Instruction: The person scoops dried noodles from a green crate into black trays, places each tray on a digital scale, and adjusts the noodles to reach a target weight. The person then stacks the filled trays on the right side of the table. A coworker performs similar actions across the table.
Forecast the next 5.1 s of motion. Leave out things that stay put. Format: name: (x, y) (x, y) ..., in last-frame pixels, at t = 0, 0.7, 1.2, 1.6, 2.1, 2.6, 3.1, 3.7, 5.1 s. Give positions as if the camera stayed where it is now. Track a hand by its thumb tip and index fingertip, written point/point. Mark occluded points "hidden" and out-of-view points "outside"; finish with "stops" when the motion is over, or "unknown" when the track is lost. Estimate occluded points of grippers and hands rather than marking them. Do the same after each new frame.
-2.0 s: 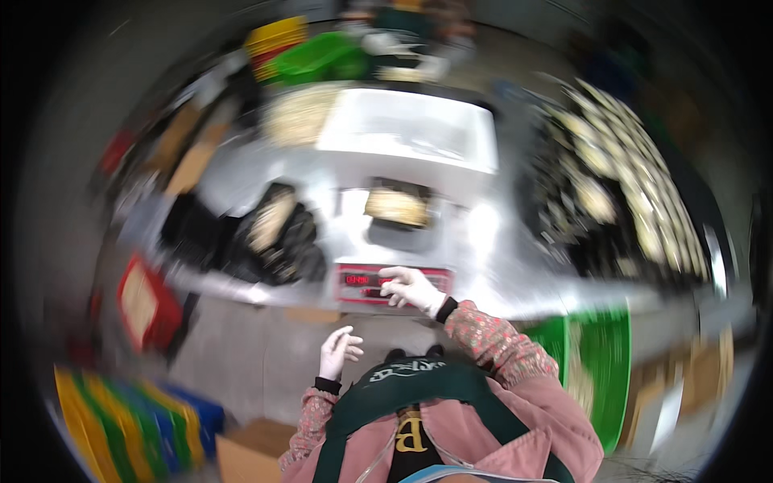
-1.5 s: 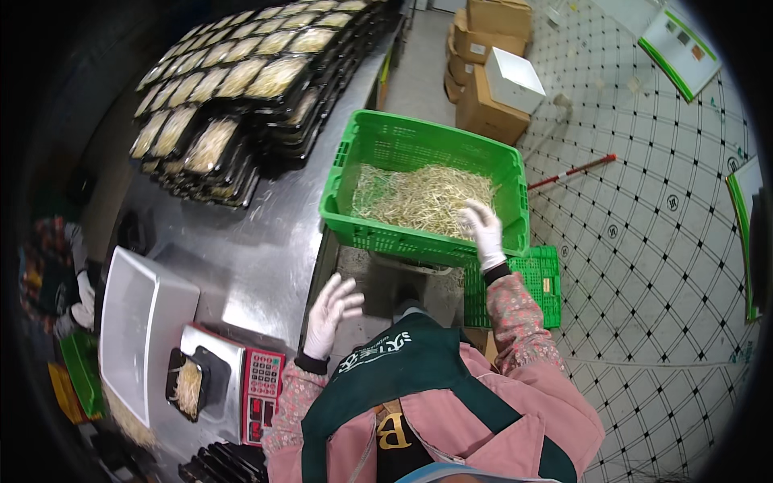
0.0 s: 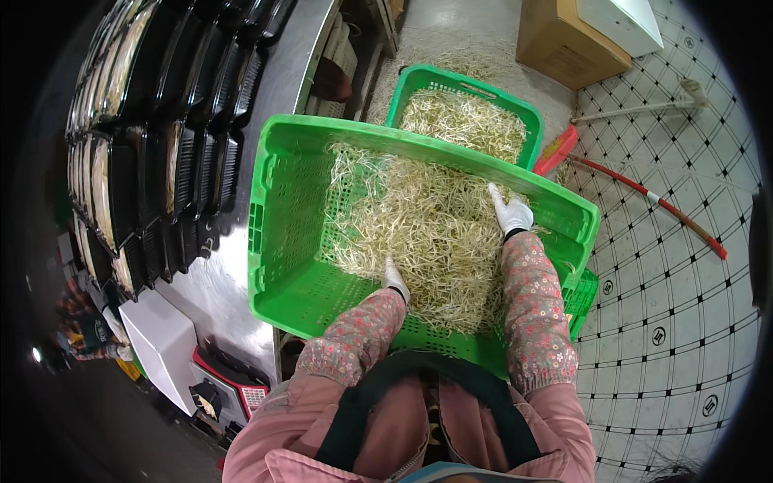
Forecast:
large heap of pale noodles: (429, 239) (431, 239) (433, 234) (428, 233) (428, 232) (416, 220) (400, 228) (399, 230) (395, 257)
left hand: (386, 251)/(391, 274) (390, 250)/(395, 263) (389, 238)/(395, 251) (384, 240)/(394, 251) (382, 231)/(403, 232) (331, 176)/(358, 177) (312, 220)/(318, 212) (336, 246)/(324, 219) (310, 252)/(279, 206)
right hand: (491, 188)/(511, 200) (479, 197)/(501, 210) (471, 218)/(497, 231) (491, 176)/(478, 179) (466, 204)/(484, 197) (359, 289)/(401, 250) (474, 213)/(487, 201) (408, 253)/(458, 213) (424, 288)/(435, 219)

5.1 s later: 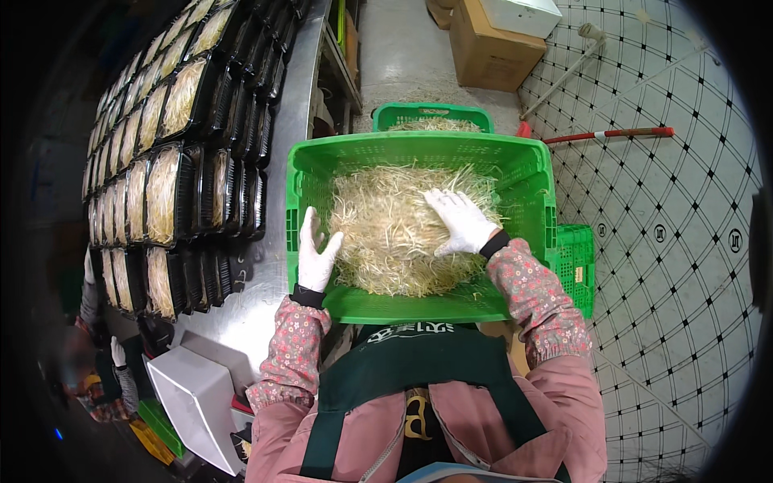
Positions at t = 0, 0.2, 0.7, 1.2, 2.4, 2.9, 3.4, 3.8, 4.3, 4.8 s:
large heap of pale noodles: (408, 229) (412, 229) (417, 228) (420, 223) (413, 228) (377, 236) stops
handful of pale noodles: hidden hidden hidden hidden hidden hidden (419, 220) (406, 207) (395, 198) (231, 455)
left hand: (341, 237)/(309, 209) (377, 278)/(342, 223) (398, 247)/(388, 217) (369, 266)/(380, 251) (398, 259)/(406, 231) (378, 241)/(375, 249) (326, 313)/(324, 309) (261, 447)/(255, 447) (288, 470)/(286, 470) (246, 460)/(240, 450)
right hand: (439, 254)/(430, 193) (460, 250)/(469, 193) (435, 241)/(424, 204) (471, 185)/(472, 170) (441, 192)/(448, 186) (416, 254)/(411, 193) (431, 236)/(431, 197) (422, 221)/(424, 187) (408, 198)/(406, 167) (238, 436)/(219, 434)

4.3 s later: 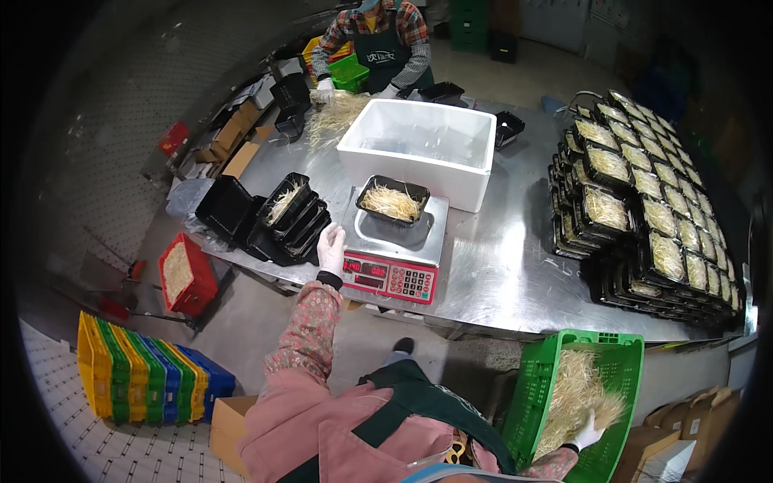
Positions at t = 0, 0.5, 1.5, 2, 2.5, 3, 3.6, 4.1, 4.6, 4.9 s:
handful of pale noodles: (598, 405) (420, 185) (399, 205) (407, 208) (399, 207) (401, 206) (399, 204) (399, 209) (404, 206) (412, 211)
small bunch of loose pale noodles: hidden hidden hidden hidden (462, 240) (436, 200) stops
left hand: (341, 230)/(335, 224) (363, 179)/(370, 175) (389, 208)/(393, 192) (395, 208)/(396, 193) (346, 188)/(344, 168) (392, 212)/(393, 194) (365, 188)/(362, 171) (393, 212)/(389, 191) (402, 222)/(388, 184) (413, 225)/(410, 196)
right hand: (592, 412)/(608, 409) (435, 205)/(441, 181) (413, 225)/(419, 193) (437, 209)/(439, 207) (483, 263)/(489, 251) (408, 201)/(417, 196) (495, 226)/(495, 229) (394, 219)/(399, 195) (426, 223)/(435, 177) (430, 228)/(433, 215)

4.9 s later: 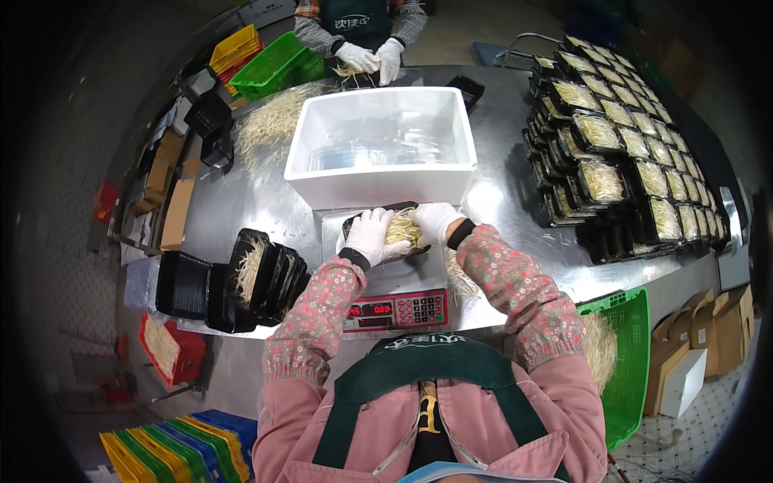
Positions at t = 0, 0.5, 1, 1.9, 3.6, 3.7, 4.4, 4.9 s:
black plastic tray of noodles: (389, 232) (390, 233) (385, 234) (342, 258) (378, 238) stops
handful of pale noodles: (399, 229) (402, 230) (391, 233) (351, 257) (378, 238) stops
left hand: (405, 246)/(391, 212) (403, 252)/(387, 203) (378, 242)/(357, 217) (341, 260)/(334, 240) (342, 260)/(316, 234) (332, 261)/(307, 236) (356, 260)/(332, 209) (367, 255)/(355, 231)
right hand: (423, 241)/(422, 225) (461, 217)/(462, 215) (413, 228)/(413, 200) (381, 251)/(374, 232) (413, 216)/(398, 199) (420, 210)/(408, 193) (387, 265)/(382, 260) (382, 254)/(369, 228)

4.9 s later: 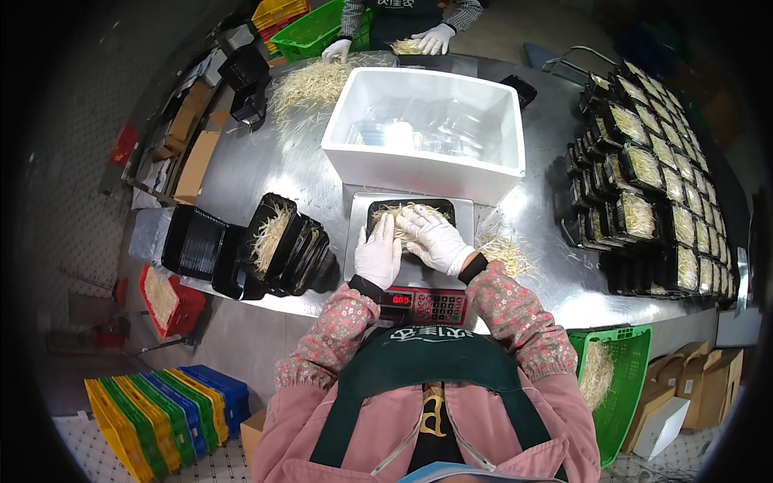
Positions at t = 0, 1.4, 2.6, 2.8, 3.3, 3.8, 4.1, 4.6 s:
clear plastic lid: hidden hidden (463, 154) (483, 152) (407, 239) (413, 232) stops
left hand: (396, 241)/(388, 214) (414, 234)/(419, 216) (385, 230)/(383, 201) (374, 223)/(367, 192) (378, 209)/(379, 197) (379, 206)/(381, 204) (379, 210)/(374, 207) (375, 246)/(370, 250)
right hand: (412, 244)/(404, 215) (453, 169)/(453, 166) (490, 174)/(487, 157) (511, 175)/(508, 156) (456, 213)/(451, 204) (446, 206)/(448, 209) (449, 208)/(451, 211) (452, 251)/(455, 250)

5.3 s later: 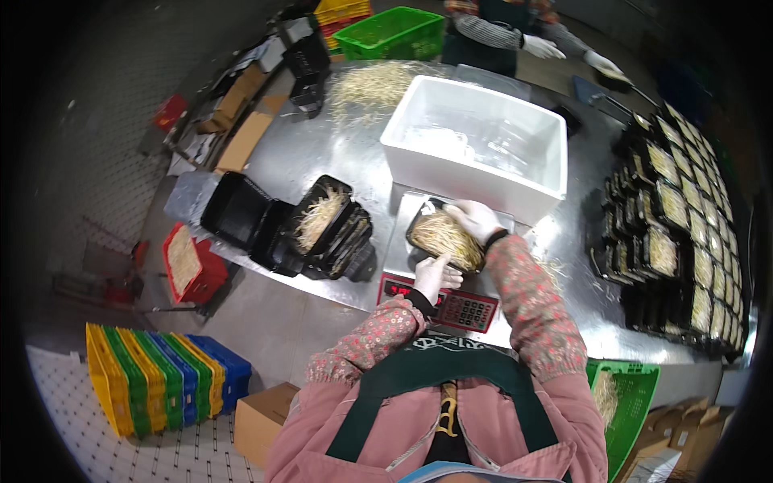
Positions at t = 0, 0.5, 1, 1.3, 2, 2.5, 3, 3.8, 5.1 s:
black plastic tray of noodles: (446, 238) (610, 230) (676, 248) (682, 255) stops
black plastic tray of noodles: (319, 216) (322, 211) (306, 212) (310, 173) (582, 256) (590, 315) (615, 344) stops
clear plastic lid: (446, 237) (615, 232) (678, 248) (683, 254) stops
large heap of pale noodles: (605, 398) (605, 398) (605, 398) (605, 398) (605, 398) (605, 398) (577, 425) (582, 421) (598, 431)
handful of pale noodles: (446, 238) (609, 229) (676, 248) (682, 255) stops
left hand: (446, 254)/(449, 263) (338, 221)/(325, 208) (314, 229)/(309, 217) (307, 210)/(300, 200) (547, 275)/(564, 274) (569, 323)/(588, 317) (606, 389)/(616, 384) (587, 374)/(586, 361) (564, 409)/(595, 412)
right hand: (449, 213)/(454, 216) (611, 251)/(609, 246) (672, 265)/(665, 269) (619, 288)/(629, 291) (529, 275)/(534, 263) (573, 440)/(582, 455) (561, 413)/(575, 414) (582, 407)/(604, 414) (552, 461)/(583, 463)

